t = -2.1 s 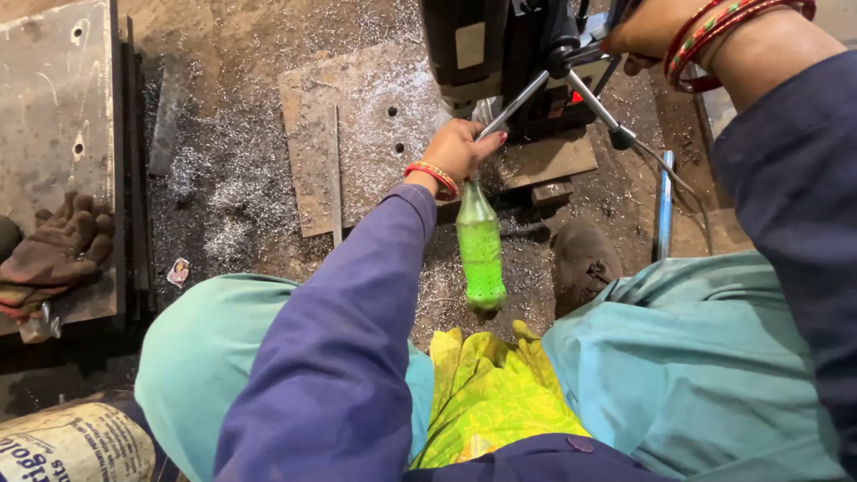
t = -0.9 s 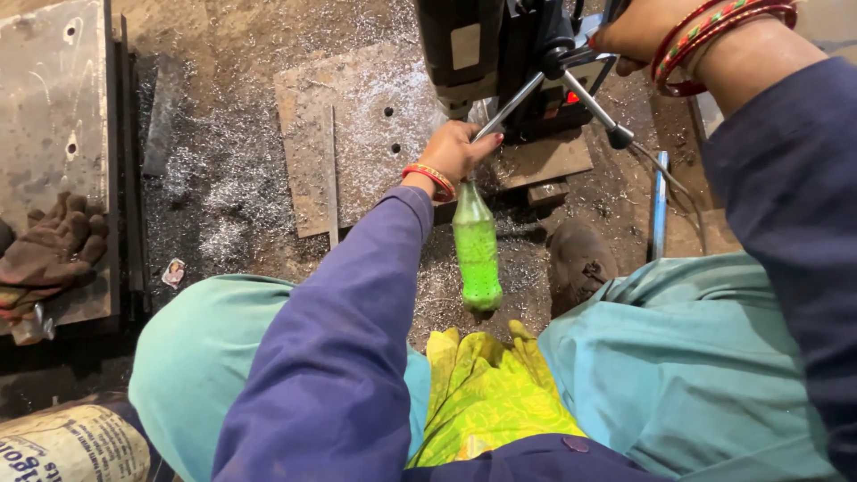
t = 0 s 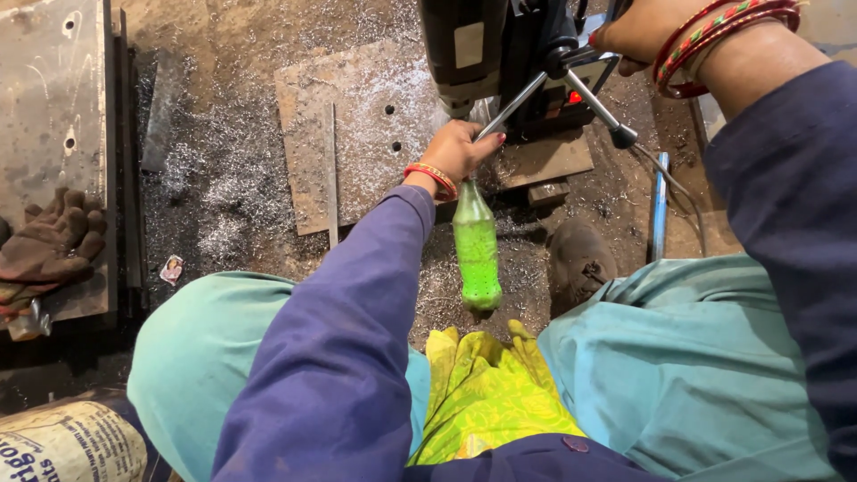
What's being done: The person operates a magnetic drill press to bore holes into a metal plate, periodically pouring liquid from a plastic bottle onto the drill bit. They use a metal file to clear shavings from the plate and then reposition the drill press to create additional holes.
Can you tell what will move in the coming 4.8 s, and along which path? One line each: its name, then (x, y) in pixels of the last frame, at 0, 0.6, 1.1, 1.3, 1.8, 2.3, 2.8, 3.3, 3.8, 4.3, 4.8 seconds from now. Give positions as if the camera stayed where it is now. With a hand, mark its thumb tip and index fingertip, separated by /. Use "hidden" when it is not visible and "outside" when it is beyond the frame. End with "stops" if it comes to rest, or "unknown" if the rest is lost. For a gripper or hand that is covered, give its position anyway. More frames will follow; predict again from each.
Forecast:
right hand: (596, 34)/(624, 47) (597, 32)/(630, 48) (594, 30)/(624, 43) (593, 31)/(627, 42) (595, 31)/(628, 37) (593, 30)/(625, 36) (592, 29)/(623, 34) (592, 30)/(621, 26) (593, 32)/(620, 24) (595, 31)/(622, 33) (595, 28)/(621, 31)

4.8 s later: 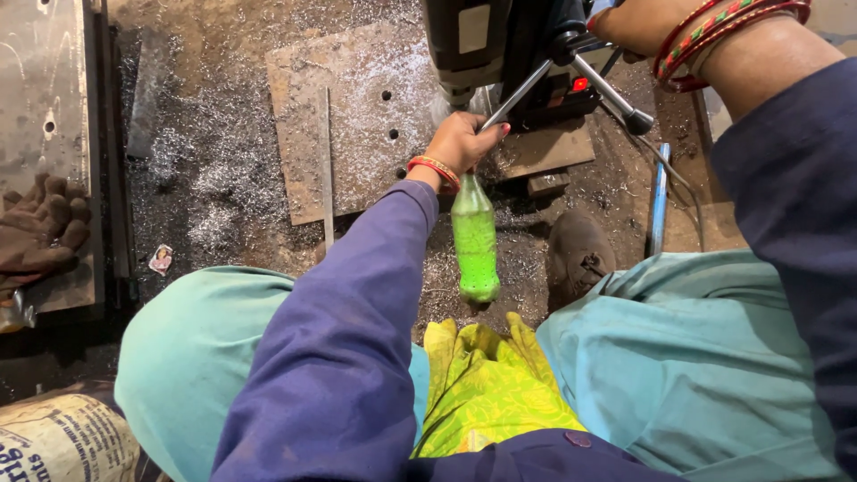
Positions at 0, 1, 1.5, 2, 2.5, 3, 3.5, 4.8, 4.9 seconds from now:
right hand: (597, 16)/(623, 20) (596, 17)/(622, 23) (592, 16)/(621, 17) (591, 10)/(617, 18) (584, 17)/(626, 14) (579, 20)/(627, 12) (578, 20)/(622, 6) (576, 5)/(616, 4) (577, 4)/(616, 5)

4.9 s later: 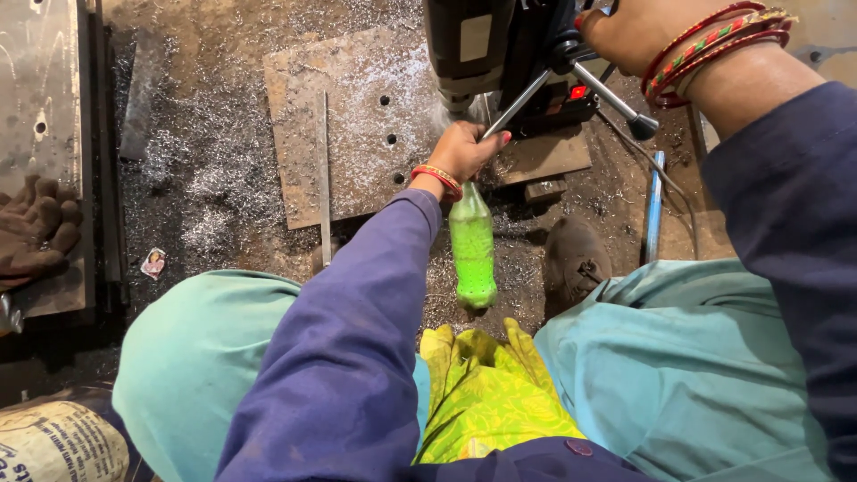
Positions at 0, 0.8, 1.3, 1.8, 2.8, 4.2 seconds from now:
left hand: (510, 136)/(498, 154) (509, 136)/(494, 156) (508, 137)/(493, 157) (508, 136)/(492, 157) (490, 142)/(473, 147) (497, 256)/(459, 252)
right hand: (580, 14)/(618, 16) (576, 12)/(614, 11) (571, 20)/(614, 14) (573, 24)/(617, 19) (595, 30)/(624, 37) (590, 33)/(607, 39)

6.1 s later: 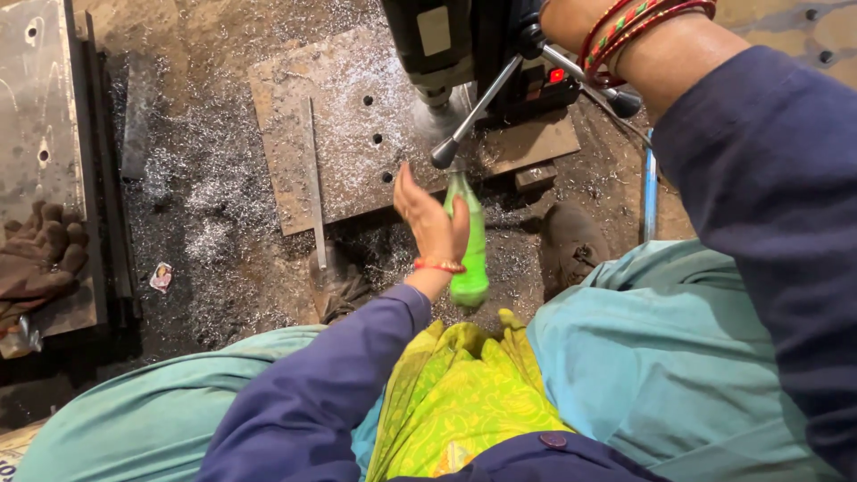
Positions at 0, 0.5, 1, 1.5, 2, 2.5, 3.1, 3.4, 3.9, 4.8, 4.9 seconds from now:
three-spoke drill press feed handle: (530, 42) (524, 49) (515, 54) (508, 53) (508, 55) (505, 55) (499, 51) (501, 57) (511, 40) (515, 49) (511, 49)
left hand: (454, 198)/(410, 168) (460, 156)/(441, 159) (450, 158)/(444, 158) (450, 156)/(445, 157) (453, 156)/(447, 157) (455, 157)/(447, 156) (463, 154)/(455, 156) (472, 156)/(460, 162) (443, 124)/(418, 121) (592, 139)/(591, 139) (559, 153)/(552, 154)

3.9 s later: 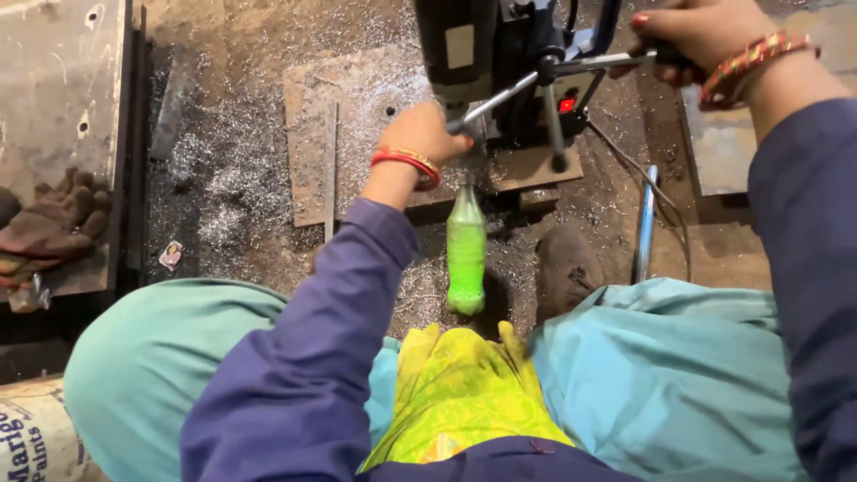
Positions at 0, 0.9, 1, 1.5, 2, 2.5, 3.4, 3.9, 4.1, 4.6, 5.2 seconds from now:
long flat metal file: (331, 177) (331, 177) (331, 177) (331, 177) (331, 177) (331, 177) (333, 180) (348, 174) (352, 175) (377, 152) (404, 159)
left hand: (472, 140)/(448, 134) (613, 175)/(612, 175) (579, 185)/(572, 185) (505, 214)/(517, 199) (435, 236)/(436, 220) (366, 240)/(357, 232) (340, 249)/(324, 251) (361, 224)/(364, 230) (366, 222)/(374, 227) (388, 202)/(395, 196) (403, 200)/(407, 197)
right hand: (640, 22)/(643, 49) (676, 68)/(689, 85) (668, 66)/(688, 77) (590, 114)/(613, 111) (556, 128)/(601, 115) (552, 125)/(617, 103) (569, 131)/(616, 114) (582, 134)/(611, 113) stops

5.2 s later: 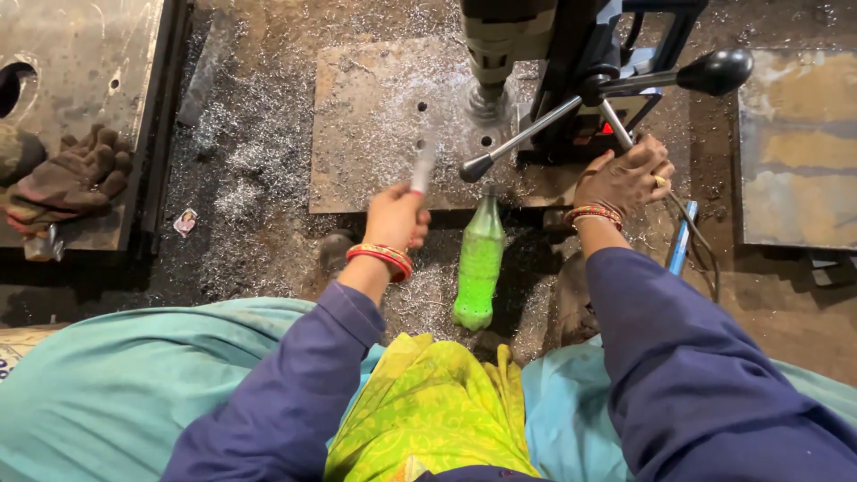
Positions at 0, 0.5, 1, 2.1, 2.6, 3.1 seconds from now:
long flat metal file: (427, 154) (443, 137) (418, 101) (393, 124) (432, 162) (311, 132)
left hand: (420, 196)/(425, 193) (415, 187)/(418, 175) (389, 172)/(391, 159) (324, 178)/(353, 141) (379, 207)/(392, 181) (265, 171)/(282, 148)

